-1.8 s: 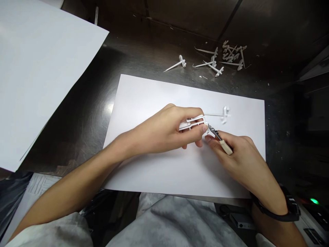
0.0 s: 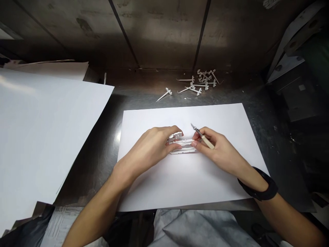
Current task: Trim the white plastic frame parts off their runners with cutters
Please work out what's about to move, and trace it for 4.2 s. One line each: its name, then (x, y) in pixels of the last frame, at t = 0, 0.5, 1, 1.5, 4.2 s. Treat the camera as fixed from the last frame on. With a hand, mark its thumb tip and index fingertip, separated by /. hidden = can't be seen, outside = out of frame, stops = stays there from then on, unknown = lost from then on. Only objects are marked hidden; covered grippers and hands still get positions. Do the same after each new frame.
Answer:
cutters with cream handles: (203, 137) (231, 125) (239, 119) (231, 123) hidden
white plastic frame: (175, 137) (175, 129) (175, 130) (178, 133) hidden
white plastic frame: (183, 146) (196, 132) (207, 126) (202, 137) hidden
left hand: (181, 146)/(182, 139) (195, 138)/(189, 130) (169, 110)/(189, 114) (169, 111)/(191, 115) unknown
right hand: (193, 142)/(194, 141) (211, 127)/(209, 130) (218, 120)/(221, 126) (212, 126)/(214, 131) unknown

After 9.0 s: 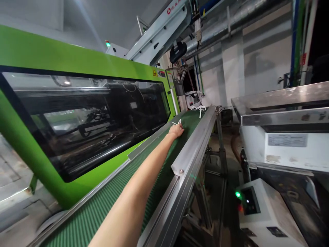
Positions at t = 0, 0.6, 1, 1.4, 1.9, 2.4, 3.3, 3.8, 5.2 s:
white plastic frame: (178, 125) outside hidden hidden hidden hidden hidden hidden hidden
left hand: (185, 129)/(182, 128) outside/(42, 237) unknown

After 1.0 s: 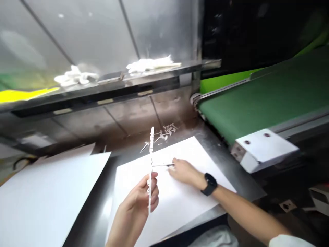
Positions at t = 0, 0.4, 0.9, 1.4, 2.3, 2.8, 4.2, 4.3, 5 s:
cutters with cream handles: (171, 165) (175, 162) (176, 159) (177, 161) (176, 162) (178, 157) (177, 159) stops
white plastic frame: (150, 192) (130, 166) (144, 169) (145, 165) (144, 170) (144, 172) (145, 167) (145, 168) (150, 166)
white plastic frame: (152, 141) (141, 125) (144, 138) (143, 138) (152, 137) (152, 142) (147, 135) (149, 135) (164, 138)
white plastic runner: (153, 165) (139, 147) (146, 152) (145, 150) (150, 156) (149, 155) (147, 152) (148, 152) (157, 155)
left hand: (151, 191)/(155, 177) (126, 151)/(146, 156) (139, 156)/(155, 153) (138, 157)/(152, 151) (140, 158)/(158, 158) (150, 159)/(150, 165) (134, 158)/(152, 155) (134, 158)/(153, 155) (154, 161)/(158, 165)
right hand: (168, 169)/(171, 168) (172, 165)/(178, 168) (170, 162)/(174, 165) (170, 163)/(176, 170) (168, 162)/(174, 169) (171, 158)/(173, 157) (170, 160)/(172, 162) stops

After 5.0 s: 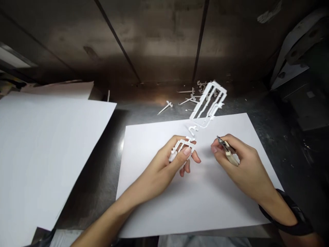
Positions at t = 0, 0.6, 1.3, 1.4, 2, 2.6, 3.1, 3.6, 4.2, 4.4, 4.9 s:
cutters with cream handles: (228, 150) (215, 157) (216, 163) (216, 163) (211, 164) (223, 149) (230, 146) (238, 139) (227, 143) (225, 148) (225, 156)
white plastic frame: (181, 151) (184, 153) (186, 159) (186, 159) (183, 156) (166, 148) (160, 156) stops
white plastic frame: (209, 104) (228, 120) (231, 130) (231, 131) (218, 133) (214, 144) (206, 153) (186, 153) (185, 151) (181, 153) (183, 155)
white plastic runner: (193, 131) (203, 139) (206, 146) (206, 147) (201, 146) (197, 155) (217, 130) (186, 124) (181, 123) (185, 124) (193, 130)
left hand: (194, 148)/(196, 152) (198, 157)/(198, 159) (200, 159)/(200, 168) (200, 159)/(200, 168) (198, 158)/(197, 165) (175, 151)/(174, 143) (212, 167)/(202, 137) (184, 141)/(196, 137) (171, 133)/(194, 135) (176, 133)/(195, 135) (187, 142)/(195, 145)
right hand: (216, 149)/(217, 152) (208, 159)/(209, 161) (204, 168)/(215, 178) (205, 168)/(215, 178) (199, 163)/(213, 179) (221, 152)/(217, 132) (211, 149)/(217, 160) (220, 146)/(218, 148) (218, 149)/(210, 149) (212, 153)/(208, 158) (209, 156)/(216, 164)

